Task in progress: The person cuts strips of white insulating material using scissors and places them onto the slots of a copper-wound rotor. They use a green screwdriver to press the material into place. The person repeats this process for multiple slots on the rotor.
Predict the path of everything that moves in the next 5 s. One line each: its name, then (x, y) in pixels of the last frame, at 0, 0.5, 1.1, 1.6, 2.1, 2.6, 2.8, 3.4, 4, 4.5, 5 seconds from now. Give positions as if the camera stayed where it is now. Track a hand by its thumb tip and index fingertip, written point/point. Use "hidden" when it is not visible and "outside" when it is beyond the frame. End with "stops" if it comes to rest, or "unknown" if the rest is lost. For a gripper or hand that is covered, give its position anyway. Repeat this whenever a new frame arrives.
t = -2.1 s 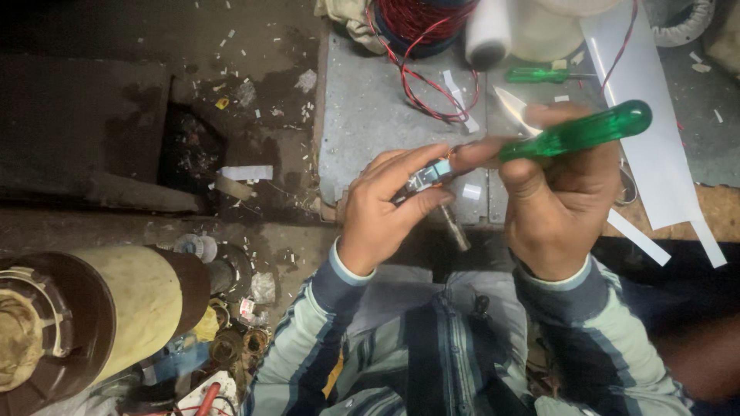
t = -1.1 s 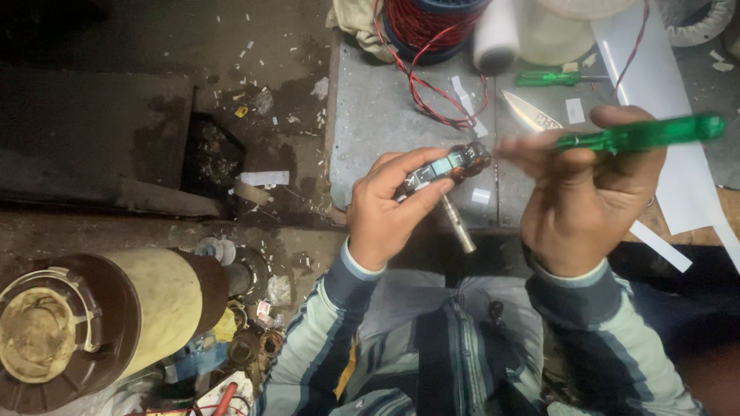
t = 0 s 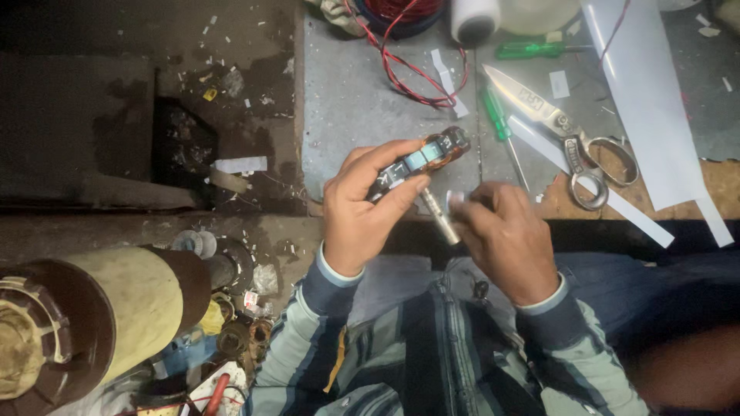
copper-wound rotor with shaft: (420, 162) (416, 164) (415, 165) (411, 161) (391, 159) (383, 166) (386, 167) (390, 168) (394, 162) (393, 170) (390, 166)
small white insulation piece: (454, 201) (447, 166) (422, 168) (443, 161) (464, 155) (463, 155) (471, 155) hidden hidden hidden hidden
left hand: (422, 182)/(411, 145) (421, 183)/(411, 143) (423, 183)/(412, 143) (417, 173)/(406, 138) (393, 182)/(383, 148) (383, 193)/(376, 160) (381, 196)/(376, 160) (388, 196)/(381, 161) (393, 186)/(384, 149) stops
right hand: (454, 227)/(459, 204) (476, 169)/(472, 155) (463, 165)/(452, 155) (443, 184)/(429, 167) (434, 209)/(439, 189) (432, 207)/(434, 179) (437, 211)/(436, 177) (440, 213)/(439, 183) (426, 209)/(424, 177) (423, 214)/(425, 197) (421, 213)/(434, 202)

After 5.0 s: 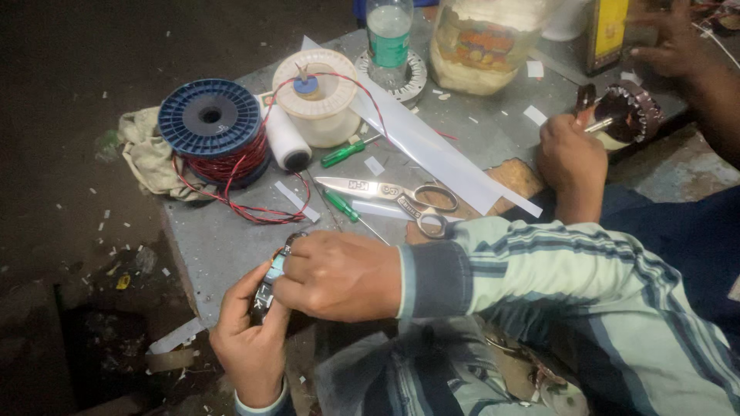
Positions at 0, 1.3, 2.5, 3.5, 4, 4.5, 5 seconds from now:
copper-wound rotor with shaft: (274, 273) (273, 273) (275, 281) (290, 295) (294, 294) (296, 294) (300, 292)
left hand: (287, 291)/(263, 266) (285, 279)/(264, 255) (289, 288)/(270, 261) (313, 318)/(290, 298) (317, 317)/(293, 298) (320, 319)/(294, 296) (335, 321)/(304, 292)
right hand: (303, 301)/(308, 287) (297, 271)/(283, 267) (308, 268)/(288, 256) (320, 310)/(305, 282) (325, 316)/(310, 279) (328, 316)/(314, 278) (339, 318)/(329, 281)

